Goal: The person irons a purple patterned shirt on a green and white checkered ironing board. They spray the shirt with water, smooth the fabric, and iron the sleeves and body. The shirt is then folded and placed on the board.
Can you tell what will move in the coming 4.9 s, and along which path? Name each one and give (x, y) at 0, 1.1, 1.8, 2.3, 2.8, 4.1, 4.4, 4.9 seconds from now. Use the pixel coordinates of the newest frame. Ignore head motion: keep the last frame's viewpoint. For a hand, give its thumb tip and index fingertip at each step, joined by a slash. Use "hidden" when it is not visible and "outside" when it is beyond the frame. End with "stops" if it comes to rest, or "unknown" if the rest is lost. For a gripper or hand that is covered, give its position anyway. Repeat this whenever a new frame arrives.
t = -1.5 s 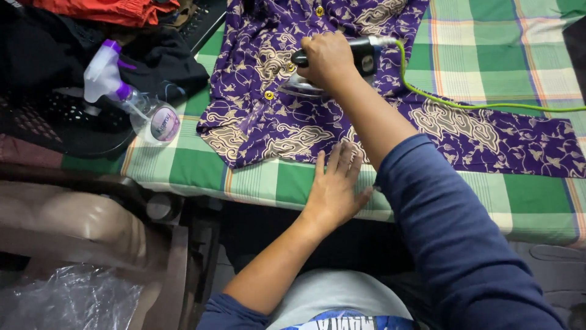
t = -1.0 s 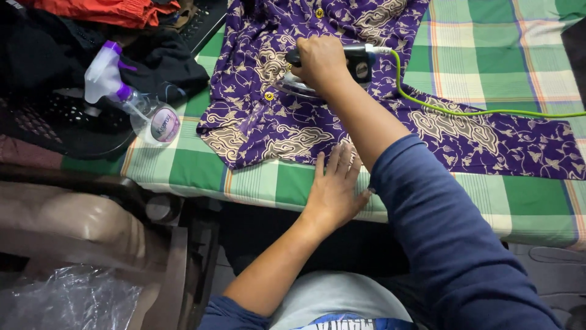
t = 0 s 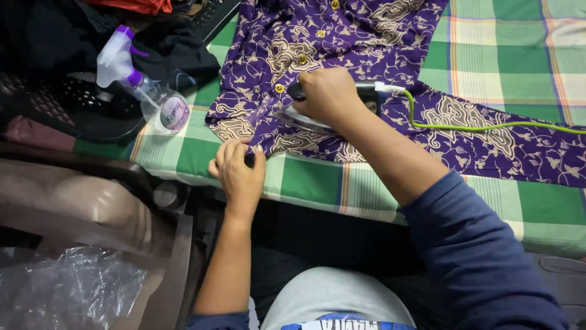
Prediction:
black and silver iron with green cord: (334, 106) (325, 112) (327, 119) (343, 131) (378, 123) (433, 132) (413, 141) (477, 128)
purple patterned shirt: (330, 62) (329, 65) (329, 66) (330, 71) stops
left hand: (261, 150)/(253, 155) (250, 140)/(246, 143) (250, 141)/(248, 143) (250, 141)/(247, 142) (299, 113)/(306, 96) (354, 121)/(344, 96) (343, 128)/(332, 104) (342, 136)/(328, 105)
right hand: (296, 108)/(308, 91) (290, 114)/(298, 96) (295, 126)/(301, 108) (307, 127)/(321, 111) (342, 115)/(359, 102) (397, 134)/(413, 117) (375, 148)/(388, 128) (439, 109)/(465, 102)

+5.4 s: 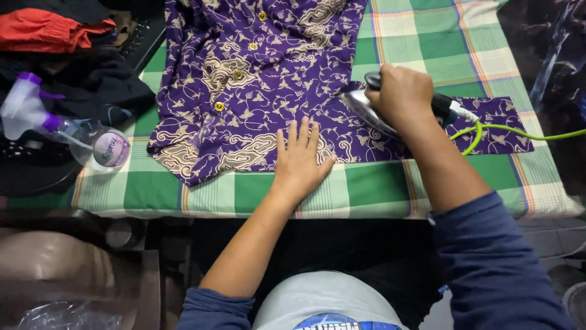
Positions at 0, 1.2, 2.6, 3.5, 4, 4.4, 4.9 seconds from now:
black and silver iron with green cord: (398, 109) (405, 109) (434, 110) (447, 132) (497, 139) (513, 150) (521, 120)
left hand: (335, 155)/(315, 125) (336, 156)/(315, 127) (348, 153)/(333, 120) (393, 123)/(385, 96) (395, 120)/(377, 90) stops
right hand: (366, 96)/(384, 86) (371, 99)/(390, 87) (414, 97)/(432, 85) (457, 126)/(467, 97) (518, 130)/(529, 102) (538, 148)/(549, 117) (544, 114)/(556, 86)

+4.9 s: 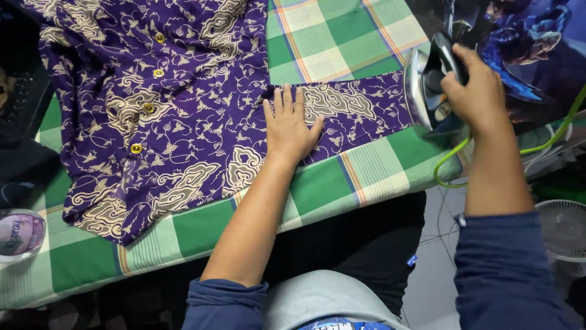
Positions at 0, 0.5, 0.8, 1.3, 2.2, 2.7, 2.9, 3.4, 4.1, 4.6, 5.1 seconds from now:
black and silver iron with green cord: (434, 87) (459, 131) (437, 129) (422, 108) (376, 107) (412, 103) (415, 112) (432, 127) (436, 127) (310, 129) (332, 141)
left hand: (323, 115)/(298, 88) (323, 114)/(299, 88) (323, 130)/(306, 101) (320, 182)/(300, 145) (314, 198)/(287, 164) (313, 196)/(287, 163) (313, 197)/(287, 163) (312, 197)/(288, 163) (313, 196)/(287, 162) (305, 198)/(285, 167) (305, 199)/(285, 167)
right hand: (451, 77)/(455, 48) (472, 125)/(481, 92) (455, 122)/(455, 90) (434, 97)/(435, 68) (384, 96)/(386, 66) (421, 88)/(429, 61) (427, 98)/(433, 71) (445, 115)/(456, 86) (450, 112)/(462, 84) (311, 116)/(309, 89) (336, 128)/(335, 99)

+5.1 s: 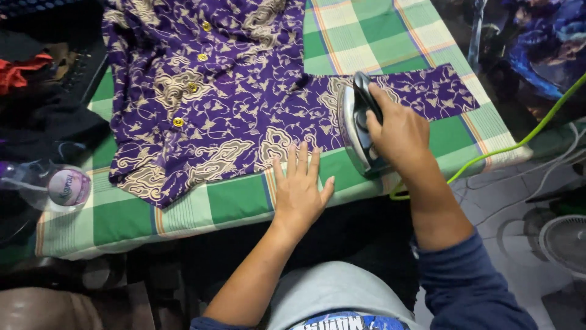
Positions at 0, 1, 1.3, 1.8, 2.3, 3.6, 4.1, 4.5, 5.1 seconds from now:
black and silver iron with green cord: (364, 126) (402, 99) (413, 99) (439, 90) (458, 100) (467, 93) (429, 17) (431, 7) (431, 21)
left hand: (334, 179)/(316, 149) (349, 111)/(333, 85) (349, 110)/(333, 82) (349, 107)/(333, 80) (349, 106)/(333, 79) (351, 105)/(334, 78) (350, 106)/(334, 79) (352, 105)/(334, 79) (277, 181)/(269, 157)
right hand: (369, 113)/(370, 86) (405, 93)/(405, 68) (417, 94)/(419, 66) (444, 80)/(447, 54) (466, 90)/(473, 64) (477, 83)/(485, 55) (435, 4)/outside (403, 15)/outside (383, 140)/(386, 116)

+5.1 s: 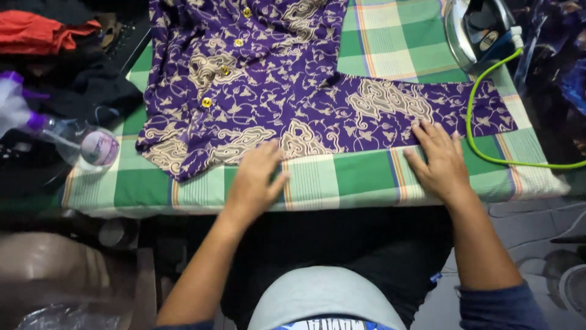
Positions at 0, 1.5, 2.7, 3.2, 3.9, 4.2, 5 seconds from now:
purple patterned shirt: (256, 82) (256, 82) (253, 82) (255, 89) (260, 105) stops
left hand: (290, 175)/(286, 150) (156, 170)/(149, 145) (162, 149)/(161, 131) (153, 160)/(153, 145) (177, 211)/(151, 178) (225, 198)/(224, 174) (231, 187)/(233, 178)
right hand: (404, 150)/(412, 127) (417, 148)/(422, 126) (413, 138)/(402, 117) (448, 157)/(430, 127) (436, 170)/(431, 140) (435, 170)/(433, 135) (439, 169)/(432, 136)

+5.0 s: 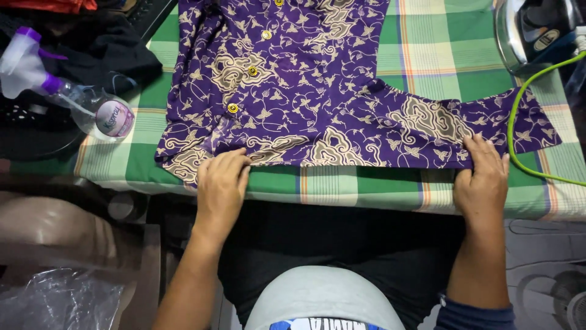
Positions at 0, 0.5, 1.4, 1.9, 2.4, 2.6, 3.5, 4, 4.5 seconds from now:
black and silver iron with green cord: (537, 30) (537, 30) (537, 30) (537, 30) (537, 30) (537, 30) (535, 18) outside outside
purple patterned shirt: (284, 82) (290, 92) (291, 97) (293, 97) (291, 95) (293, 92) (325, 59) stops
left hand: (248, 170)/(252, 161) (269, 167)/(264, 166) (245, 200)/(247, 183) (260, 199)/(264, 188) (210, 135)/(183, 127) (202, 127)/(192, 128) (246, 147)/(235, 133) (237, 112)/(229, 108) (192, 42)/(196, 44)
right hand: (469, 173)/(466, 137) (486, 179)/(482, 140) (471, 190)/(484, 149) (401, 183)/(410, 156) (418, 169)/(415, 156) (445, 128)/(434, 119) (556, 11)/outside (468, 25)/outside (382, 123)/(377, 120)

